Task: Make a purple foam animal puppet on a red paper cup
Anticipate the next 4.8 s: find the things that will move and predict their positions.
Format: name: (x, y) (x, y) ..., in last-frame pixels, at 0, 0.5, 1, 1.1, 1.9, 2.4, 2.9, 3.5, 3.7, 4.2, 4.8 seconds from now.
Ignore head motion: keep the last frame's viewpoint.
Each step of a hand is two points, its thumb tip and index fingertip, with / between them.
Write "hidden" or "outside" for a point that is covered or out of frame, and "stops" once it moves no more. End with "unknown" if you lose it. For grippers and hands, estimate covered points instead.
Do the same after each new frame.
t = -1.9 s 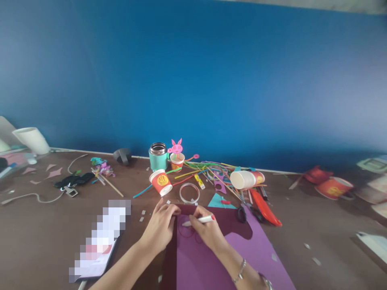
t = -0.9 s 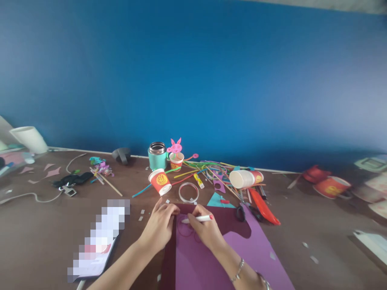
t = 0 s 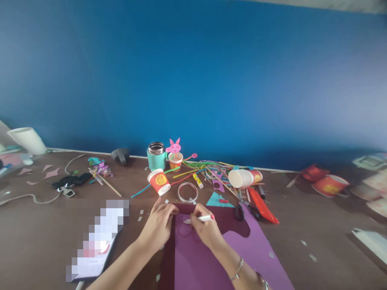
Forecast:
white marker with red end: (200, 219) (200, 219) (198, 220) (198, 220) (205, 218) (204, 218) (206, 217) (207, 218) (206, 219) (207, 215) (204, 227)
left hand: (167, 216)/(179, 216) (167, 216)/(179, 216) (168, 215)/(179, 216) (169, 215)/(179, 216) (182, 234)/(181, 216) (183, 238)/(183, 215) (183, 237)/(183, 215) (183, 236)/(183, 214) (182, 236)/(183, 215) (187, 246)/(184, 214) (184, 238)/(183, 213)
right hand: (192, 216)/(197, 221) (193, 218)/(196, 223) (190, 218)/(194, 224) (190, 218)/(193, 224) (198, 214)/(203, 221) (196, 214)/(202, 222) (198, 212)/(203, 219) (201, 217)/(205, 221) (199, 217)/(204, 222) (199, 208)/(203, 216) (195, 222)/(201, 229)

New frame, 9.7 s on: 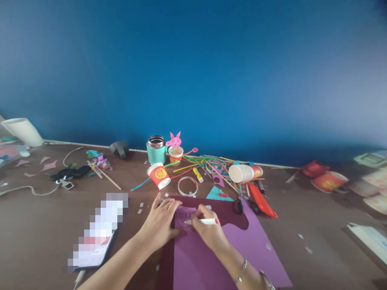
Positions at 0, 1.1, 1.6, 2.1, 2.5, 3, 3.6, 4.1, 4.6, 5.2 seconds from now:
white marker with red end: (203, 222) (204, 220) (203, 220) (204, 220) (203, 220) (206, 216) stops

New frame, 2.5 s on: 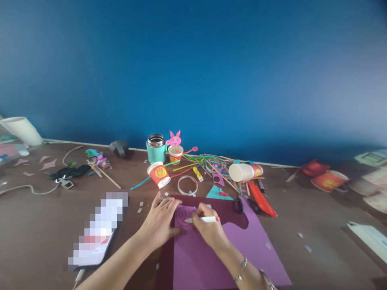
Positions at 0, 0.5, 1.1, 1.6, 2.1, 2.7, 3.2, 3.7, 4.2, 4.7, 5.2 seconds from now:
right hand: (194, 216)/(199, 221) (197, 208)/(203, 218) (196, 208)/(203, 215) (196, 209)/(202, 216) (196, 210)/(202, 216) (197, 211)/(202, 217) (196, 210)/(202, 216) (196, 210)/(202, 216) (196, 210)/(201, 216) (196, 208)/(202, 216) (190, 209)/(195, 215)

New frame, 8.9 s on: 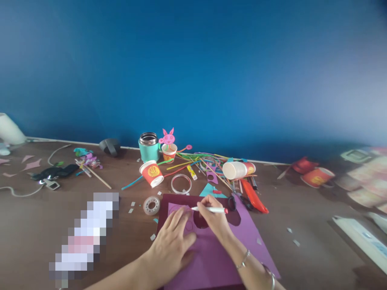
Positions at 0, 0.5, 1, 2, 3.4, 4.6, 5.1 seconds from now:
left hand: (194, 251)/(192, 239) (190, 250)/(190, 227) (191, 250)/(190, 227) (191, 250)/(190, 226) (191, 250)/(191, 227) (191, 251)/(191, 226) (190, 248)/(188, 219)
right hand: (199, 202)/(204, 209) (196, 207)/(202, 213) (195, 206)/(202, 213) (198, 206)/(204, 212) (197, 206)/(203, 213) (196, 207)/(202, 213) (205, 197)/(210, 209)

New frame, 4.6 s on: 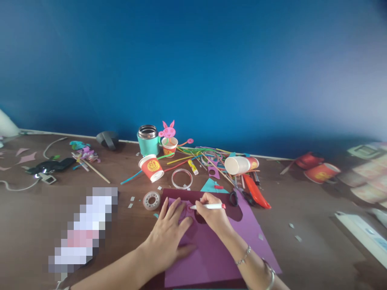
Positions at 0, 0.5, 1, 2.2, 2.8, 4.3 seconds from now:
white marker with red end: (208, 206) (216, 200) (213, 221) stops
left hand: (192, 246)/(192, 222) (191, 244)/(189, 215) stops
right hand: (198, 203)/(203, 209) (207, 193)/(212, 205) (199, 213)/(206, 223) stops

